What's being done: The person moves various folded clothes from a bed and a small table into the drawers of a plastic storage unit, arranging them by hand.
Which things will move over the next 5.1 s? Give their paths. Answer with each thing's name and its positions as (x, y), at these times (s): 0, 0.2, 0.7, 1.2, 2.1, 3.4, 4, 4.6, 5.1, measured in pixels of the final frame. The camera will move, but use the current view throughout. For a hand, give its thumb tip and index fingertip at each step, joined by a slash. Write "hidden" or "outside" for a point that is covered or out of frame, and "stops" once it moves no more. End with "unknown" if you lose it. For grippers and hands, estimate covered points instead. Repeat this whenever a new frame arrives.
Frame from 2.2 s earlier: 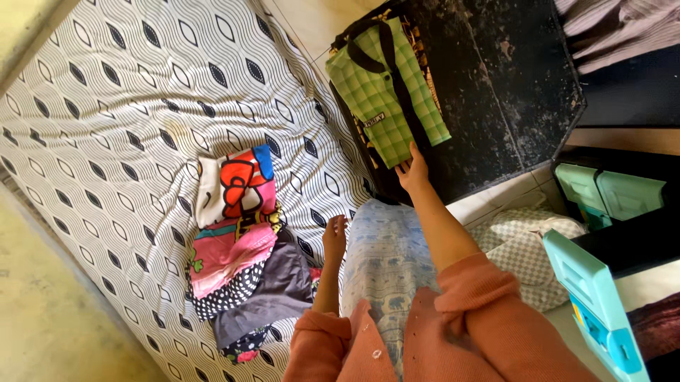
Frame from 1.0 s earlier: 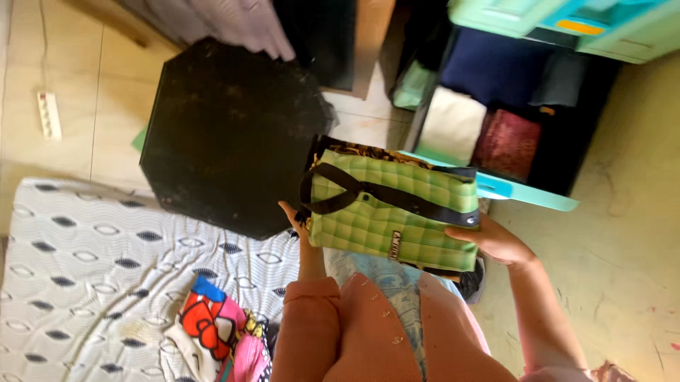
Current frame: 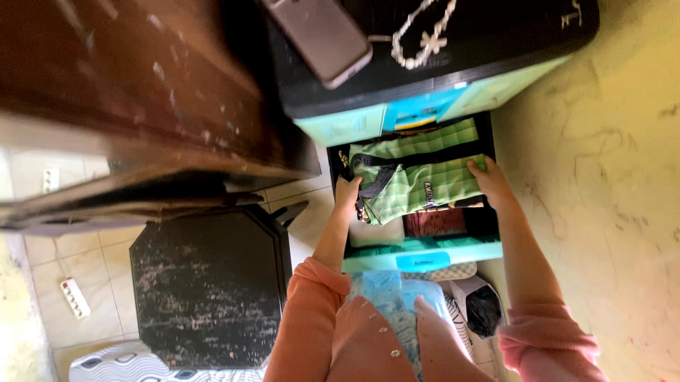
folded clothes stack with green plaid shirt: (416, 175) (409, 161) (402, 147) (399, 169) (414, 146) hidden hidden hidden hidden
mint plastic drawer with blue handle: (419, 218) (419, 218) (419, 218) (419, 218) (409, 196) (408, 138) (417, 120) hidden hidden
left hand: (360, 177)/(355, 169) (351, 157)/(336, 146) (351, 152)/(332, 139) (377, 162)/(365, 156) (380, 279)/(385, 240) (353, 168)/(357, 161) (355, 149)/(355, 146) (369, 237)/(376, 243) (351, 232)/(354, 235)
right hand: (469, 162)/(472, 161) (460, 137)/(460, 137) (450, 126)/(462, 117) (430, 140)/(436, 132) (463, 255)/(469, 225) (442, 145)/(448, 137) (453, 125)/(449, 118) (389, 188)/(390, 189) (383, 192)/(386, 194)

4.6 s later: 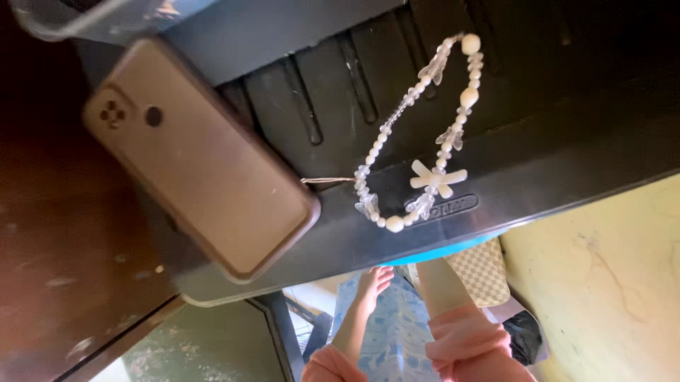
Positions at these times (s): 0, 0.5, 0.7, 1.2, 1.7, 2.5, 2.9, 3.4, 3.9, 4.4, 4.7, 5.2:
mint plastic drawer with black body: hidden hidden hidden (433, 229) (442, 231) (452, 213) (456, 214) (454, 240) stops
folded beige garment with drawstring: hidden hidden hidden (475, 207) (475, 207) (495, 199) (494, 190) (503, 249) (403, 300) (456, 315) (497, 330) (435, 342)
left hand: (381, 261)/(390, 263) (359, 249)/(363, 247) (362, 252)/(369, 249) (375, 251)/(370, 237) (388, 265)/(384, 246) (390, 222)/(379, 217) (388, 225)/(377, 217) (397, 250)/(389, 239) (379, 265)/(390, 255) (415, 268)/(419, 261) (415, 271)/(420, 247) (426, 302)/(427, 286)
right hand: (408, 193)/(408, 190) (400, 195)/(403, 194) (397, 190)/(401, 191) (425, 226)/(422, 228) (439, 239)/(435, 239) (498, 201)/(540, 192) (490, 194)/(517, 191) (503, 239)/(518, 224) (430, 291)/(429, 259) (474, 280)/(460, 266) (517, 296)/(510, 270) (467, 304)/(460, 276)

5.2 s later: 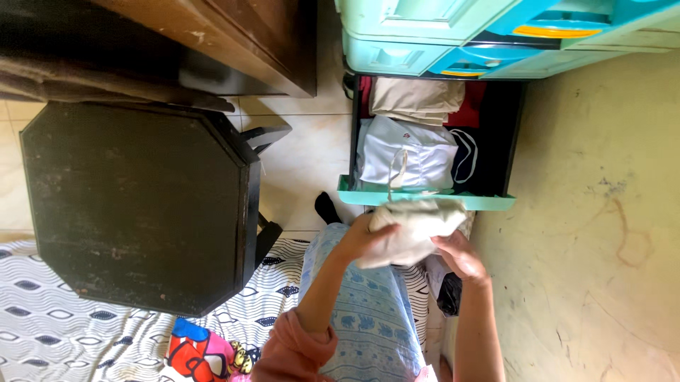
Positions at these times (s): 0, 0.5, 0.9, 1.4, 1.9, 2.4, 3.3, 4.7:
folded beige garment with drawstring: (410, 231) (448, 301) (423, 270) (428, 283) (382, 296) (394, 228) (374, 257) (360, 203)
left hand: (397, 229)/(398, 221) (422, 318)/(445, 277) (400, 273)/(391, 241) (380, 214)/(415, 234) (374, 189)/(398, 196) (411, 264)/(420, 246) (369, 243)/(364, 230) (340, 209)/(353, 208)
right hand: (436, 237)/(431, 216) (465, 303)/(456, 258) (449, 279)/(452, 259) (465, 271)/(463, 249) (418, 288)/(410, 273) (449, 232)/(434, 219) (403, 250)/(400, 239) (476, 133)/(471, 132)

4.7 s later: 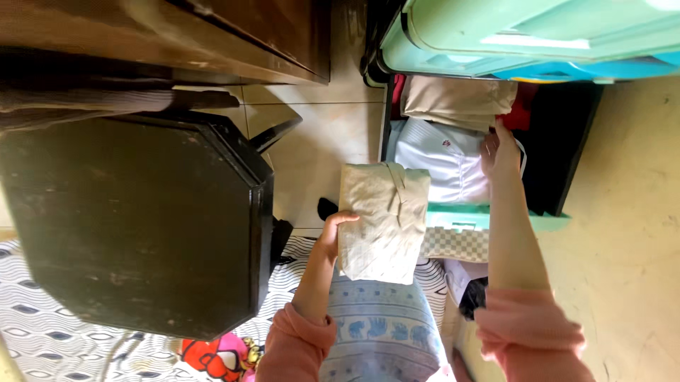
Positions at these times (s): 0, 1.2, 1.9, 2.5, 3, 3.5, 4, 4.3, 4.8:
folded beige garment with drawstring: (382, 223) (397, 198) hidden hidden hidden hidden hidden hidden hidden
folded beige garment: (459, 102) outside (517, 296) (475, 267) (461, 265) (449, 256) (452, 257) (454, 261) (439, 272)
left hand: (354, 217)/(368, 214) (365, 182)/(382, 183) (483, 244)/(492, 236) (482, 228)/(478, 225) (462, 243)/(439, 238) (450, 237)/(434, 236) (450, 225)/(440, 232) (454, 228)/(442, 235) (424, 243)/(413, 249)
right hand: (501, 122)/(495, 120) (631, 253)/(655, 217) (594, 301)/(592, 275) (502, 280)/(476, 263) (489, 282)/(470, 270) (473, 270)/(451, 261) (485, 266)/(457, 257) (479, 271)/(456, 261) (454, 281)/(438, 274)

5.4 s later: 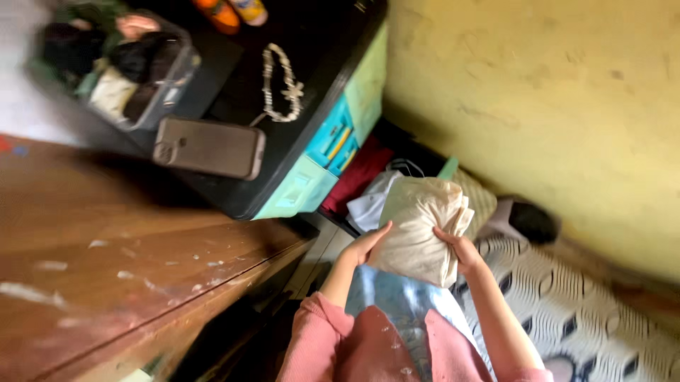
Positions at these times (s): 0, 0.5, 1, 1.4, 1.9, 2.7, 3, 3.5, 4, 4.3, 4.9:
folded beige garment: (421, 230) (374, 241) (369, 224) (365, 208) (374, 219) (333, 313) (330, 317) (340, 304) (344, 268) (345, 294) (351, 284)
left hand: (389, 219)/(400, 230) (338, 249)/(347, 243) (332, 232)/(339, 226) (327, 219)/(339, 214) (314, 267)/(319, 256) (312, 352)/(321, 321) (308, 359)/(321, 328) (315, 343)/(322, 314) (311, 352)/(305, 323) (313, 331)/(327, 295) (331, 313)/(333, 291)
right hand: (437, 228)/(428, 225) (390, 238)/(379, 232) (383, 221)/(373, 214) (379, 201)/(368, 199) (376, 214)/(373, 203) (328, 299)/(327, 296) (329, 298)/(326, 296) (340, 292)/(336, 286) (344, 266)/(341, 257) (344, 284)/(339, 278) (353, 277)/(348, 266)

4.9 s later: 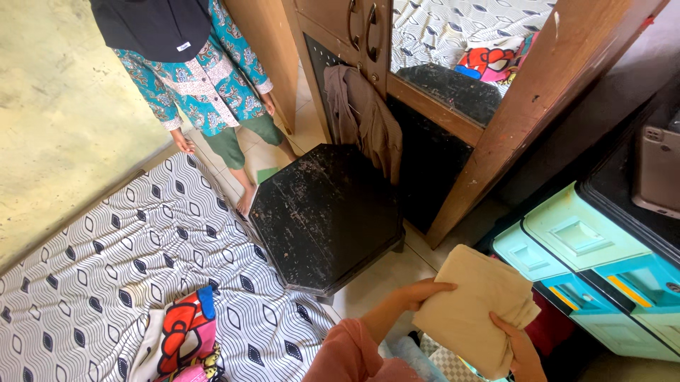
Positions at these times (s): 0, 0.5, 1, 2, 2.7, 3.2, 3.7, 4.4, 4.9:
folded beige garment: (476, 308) (524, 322) (472, 301) (463, 308) (469, 323) (398, 286) (434, 320) (451, 333) (349, 255)
left hand: (454, 286)/(456, 286) (355, 214)/(351, 196) (415, 279)/(440, 298) (460, 313)/(466, 298) (445, 289)/(450, 263) (350, 278)/(366, 277) (401, 279)/(413, 297) (449, 288)/(447, 300) (344, 226)/(338, 232)
right hand: (492, 313)/(484, 304) (534, 318)/(514, 313) (487, 307)/(476, 299) (516, 288)/(512, 280) (485, 314)/(485, 304) (417, 269)/(413, 268) (464, 308)/(459, 302) (471, 357)/(471, 345) (364, 264)/(376, 256)

